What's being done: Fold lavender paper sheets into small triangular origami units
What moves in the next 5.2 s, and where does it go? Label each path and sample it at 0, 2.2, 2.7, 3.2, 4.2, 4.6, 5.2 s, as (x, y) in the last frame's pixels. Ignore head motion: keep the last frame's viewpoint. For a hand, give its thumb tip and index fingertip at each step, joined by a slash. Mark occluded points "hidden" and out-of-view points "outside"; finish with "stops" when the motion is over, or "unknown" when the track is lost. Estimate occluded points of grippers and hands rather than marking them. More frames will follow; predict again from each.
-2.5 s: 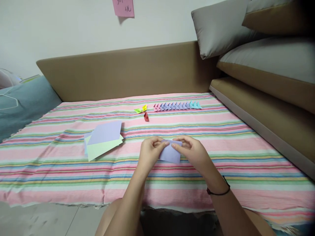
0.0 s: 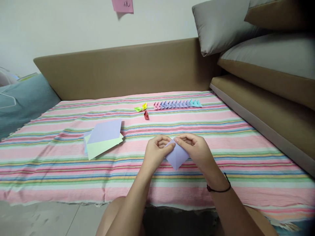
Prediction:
folded lavender origami paper: (177, 154) (171, 145) (171, 144) (167, 140) (180, 136) (174, 149) (175, 147)
left hand: (179, 144)/(173, 143) (170, 140)/(169, 140) (170, 139)/(169, 138) (167, 134)/(165, 133) (177, 143)/(172, 141) (169, 139)/(167, 143) (170, 139)/(167, 145)

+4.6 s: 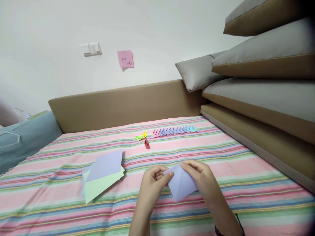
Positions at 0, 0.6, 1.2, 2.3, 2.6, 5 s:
folded lavender origami paper: (180, 182) (181, 180) (183, 179) (176, 175) stops
left hand: (174, 171)/(173, 175) (175, 170)/(173, 178) (175, 170)/(173, 176) (181, 189)/(175, 161) (179, 183)/(175, 162) (180, 174)/(179, 173)
right hand: (181, 162)/(180, 170) (182, 160)/(179, 162) (184, 158)/(178, 159) (189, 185)/(180, 163) (188, 184)/(181, 165) unknown

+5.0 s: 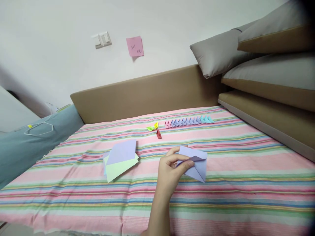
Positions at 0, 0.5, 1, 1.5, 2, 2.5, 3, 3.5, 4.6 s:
folded lavender origami paper: (192, 163) (193, 162) (196, 163) (199, 157) (202, 159) (196, 164) (198, 169) (199, 169) (195, 165)
left hand: (195, 162)/(194, 161) (195, 163)/(193, 159) (200, 170)/(199, 157) (192, 160)/(192, 158) (191, 159)/(187, 157) (191, 154)/(187, 151) (194, 155)/(191, 155) (194, 155)/(192, 156) (186, 152)/(186, 152)

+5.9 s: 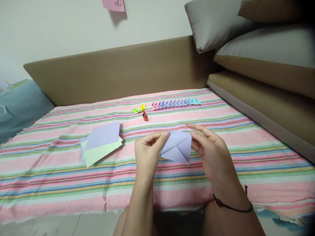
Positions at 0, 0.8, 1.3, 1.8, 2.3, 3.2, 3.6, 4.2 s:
folded lavender origami paper: (177, 147) (179, 149) (182, 150) (181, 149) (182, 141) (180, 146) (185, 145) (177, 147)
left hand: (170, 133)/(169, 133) (174, 136)/(174, 136) (184, 142)/(181, 138) (186, 145)/(182, 143) (175, 136)/(169, 134) (180, 146)/(177, 143) (165, 137)/(162, 134) (169, 133)/(171, 133)
right hand: (189, 130)/(187, 125) (181, 138)/(181, 139) (181, 137)/(180, 139) (180, 136)/(180, 138) (187, 130)/(188, 131) (181, 135)/(180, 135) (184, 134)/(184, 135) (175, 142)/(177, 135)

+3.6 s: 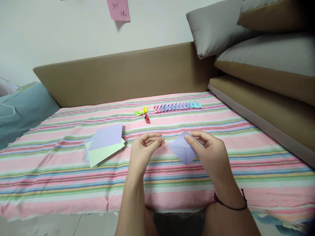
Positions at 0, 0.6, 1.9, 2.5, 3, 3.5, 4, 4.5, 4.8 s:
folded lavender origami paper: (186, 147) (178, 149) (177, 146) (177, 146) (186, 138) (167, 140) (170, 144) (174, 145) (177, 146)
left hand: (167, 139)/(164, 137) (171, 135)/(173, 135) (167, 134)/(169, 135) (164, 131)/(170, 138) (166, 131)/(175, 137) (164, 134)/(166, 130) (168, 138)/(168, 131) (173, 140)/(175, 133) (180, 144)/(180, 137)
right hand: (185, 136)/(185, 138) (176, 144)/(179, 138) (187, 133)/(181, 135) (177, 143)/(176, 140) (184, 139)/(184, 137) (178, 149)/(170, 141) (182, 149)/(177, 147) (187, 140)/(182, 142) (188, 138)/(186, 139)

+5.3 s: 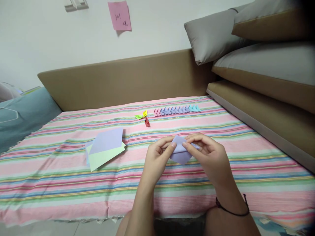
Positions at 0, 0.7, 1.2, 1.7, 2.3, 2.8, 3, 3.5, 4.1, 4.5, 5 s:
left hand: (179, 143)/(181, 136) (178, 142)/(183, 139) (179, 142)/(182, 144) (178, 141)/(177, 147) (169, 137)/(170, 142) (169, 137)/(169, 143) (169, 137)/(169, 143) (170, 137)/(171, 142) (170, 139)/(171, 144) stops
right hand: (185, 143)/(188, 143) (183, 141)/(188, 141) (182, 142)/(186, 142) (180, 144)/(184, 144) (172, 147)/(171, 143) (172, 146)/(171, 143) (172, 146)/(171, 143) (173, 145)/(172, 143) (177, 141)/(177, 147) (180, 141)/(186, 150) (189, 136)/(185, 148)

